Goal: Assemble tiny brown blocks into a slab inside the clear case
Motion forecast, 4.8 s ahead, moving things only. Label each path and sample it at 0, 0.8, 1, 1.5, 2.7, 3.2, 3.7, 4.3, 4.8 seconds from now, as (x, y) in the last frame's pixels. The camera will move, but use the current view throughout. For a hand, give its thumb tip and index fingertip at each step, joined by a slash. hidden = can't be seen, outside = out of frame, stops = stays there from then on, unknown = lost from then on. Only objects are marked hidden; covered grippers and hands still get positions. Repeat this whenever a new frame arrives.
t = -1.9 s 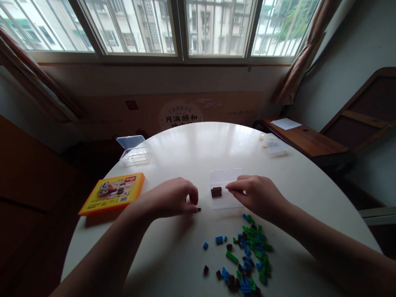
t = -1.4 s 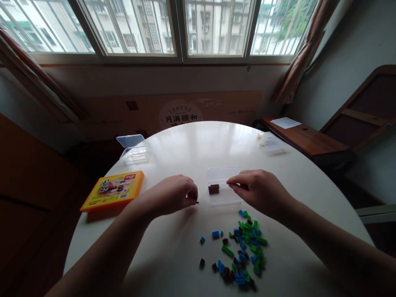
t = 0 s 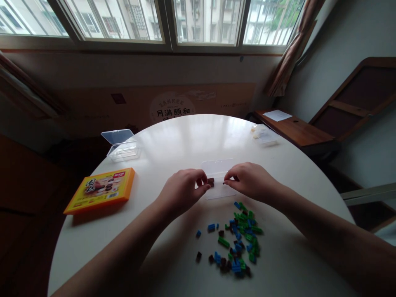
tiny brown block: (223, 183) (221, 183) (218, 183) (216, 181) stops
left hand: (210, 186)/(206, 187) (206, 185)/(197, 185) (206, 185)/(200, 184) (206, 184)/(201, 184) (205, 184)/(201, 185) (205, 184)/(201, 185) (203, 180)/(198, 184) (193, 175)/(190, 183) (194, 176)/(189, 185)
right hand: (227, 182)/(225, 185) (223, 182)/(224, 185) (221, 181)/(221, 183) (220, 180)/(220, 182) (216, 180)/(215, 182) (216, 180)/(215, 182) (220, 178)/(219, 180) (254, 209)/(244, 220) (250, 209)/(246, 218)

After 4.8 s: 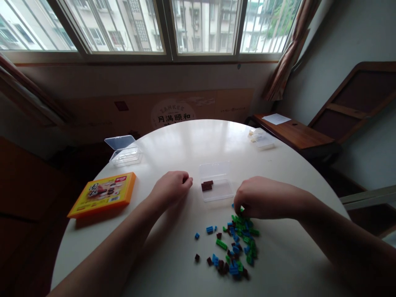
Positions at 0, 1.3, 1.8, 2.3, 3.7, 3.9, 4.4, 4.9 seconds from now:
tiny brown block: (242, 210) (220, 186) (215, 186) (212, 186) stops
left hand: (192, 179)/(188, 187) (203, 196)/(196, 194) (205, 202)/(196, 195) (203, 203)/(195, 196) (204, 203)/(194, 197) (204, 203)/(195, 197) (204, 203)/(195, 197) (196, 208)/(183, 205)
right hand: (248, 210)/(243, 219) (223, 187)/(221, 188) (219, 186)/(217, 187) (218, 185)/(214, 186) (216, 186)/(213, 186) (216, 186)/(214, 186) (215, 186)/(212, 186) (226, 184)/(221, 186)

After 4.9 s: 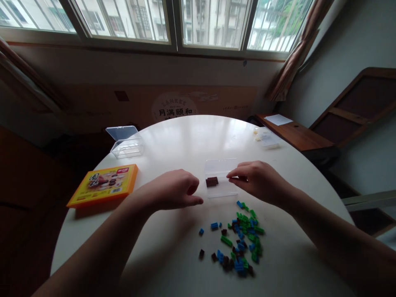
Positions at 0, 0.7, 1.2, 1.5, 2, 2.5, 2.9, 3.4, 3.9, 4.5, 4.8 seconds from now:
left hand: (201, 203)/(188, 200) (200, 240)/(188, 234) (205, 250)/(193, 243) (210, 258)/(197, 248) (230, 231)/(205, 237) (191, 223)/(170, 245) (154, 231)/(136, 262) (153, 228)/(136, 257) (155, 225)/(140, 252) (157, 225)/(141, 250) (159, 226)/(144, 249)
right hand: (232, 181)/(227, 182) (239, 227)/(246, 236) (253, 242)/(253, 252) (268, 265)/(251, 274) (281, 253)/(272, 260) (261, 239)/(249, 240) (261, 243)/(243, 246) (254, 247)/(236, 243) (250, 246)/(237, 242) (236, 239)/(237, 243) (232, 241)/(234, 245)

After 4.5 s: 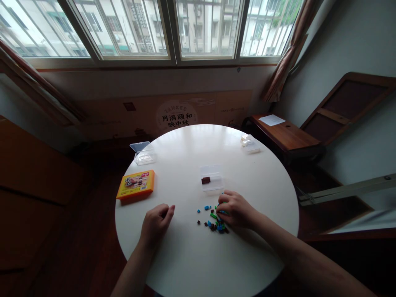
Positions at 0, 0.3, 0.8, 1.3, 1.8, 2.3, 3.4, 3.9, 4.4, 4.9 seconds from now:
tiny brown block: hidden hidden hidden (216, 212) (218, 191) (214, 180) stops
left hand: (173, 207)/(165, 220) (173, 207)/(166, 219) (176, 209)/(168, 221) (175, 210)/(169, 222) (179, 202)/(173, 212) (190, 166)/(191, 169) (200, 178)/(202, 172) stops
right hand: (219, 213)/(219, 216) (216, 214)/(218, 217) (216, 214)/(216, 217) (217, 212)/(217, 215) (219, 192)/(218, 194) (215, 181)/(214, 183) (214, 181)/(214, 183) stops

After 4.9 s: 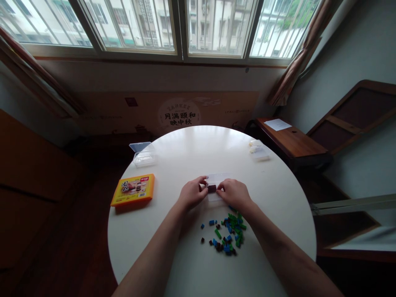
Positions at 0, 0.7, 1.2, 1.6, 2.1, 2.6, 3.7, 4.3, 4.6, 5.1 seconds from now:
tiny brown block: hidden hidden hidden hidden hidden hidden (224, 208) (221, 187) stops
left hand: (206, 189)/(209, 178) (206, 190)/(209, 179) (205, 189)/(209, 179) (197, 185)/(203, 179) (197, 185)/(203, 179) (198, 186)/(204, 180) (199, 186)/(204, 185) (205, 188)/(210, 188) stops
right hand: (218, 189)/(219, 191) (219, 190)/(218, 191) (222, 193)/(220, 194) (230, 233)/(223, 238) (225, 236)/(228, 244) (225, 237)/(228, 243) (229, 209)/(225, 212) (223, 188)/(221, 190) (220, 189)/(220, 189) (224, 189)/(220, 188)

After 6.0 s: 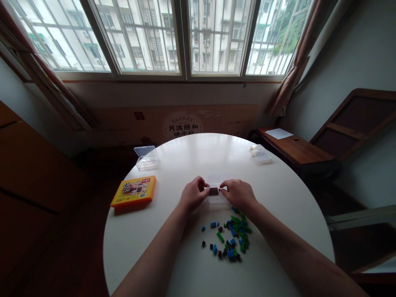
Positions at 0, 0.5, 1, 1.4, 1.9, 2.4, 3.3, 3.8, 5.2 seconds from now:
tiny brown block: hidden hidden hidden hidden hidden (221, 222) (224, 194) (224, 195) (222, 191)
left hand: (208, 190)/(206, 188) (208, 190)/(204, 188) (208, 191)/(204, 189) (208, 189)/(204, 189) (202, 180)/(200, 185) (202, 179)/(199, 184) (204, 182)/(201, 186) (207, 186)/(202, 189) (210, 192)/(208, 189)
right hand: (223, 189)/(221, 188) (222, 191)/(220, 190) (223, 189)/(220, 189) (224, 188)/(221, 187) (229, 223)/(221, 226) (228, 223)/(221, 228) (226, 193)/(223, 195) (225, 195)/(222, 196) (225, 192)/(221, 192)

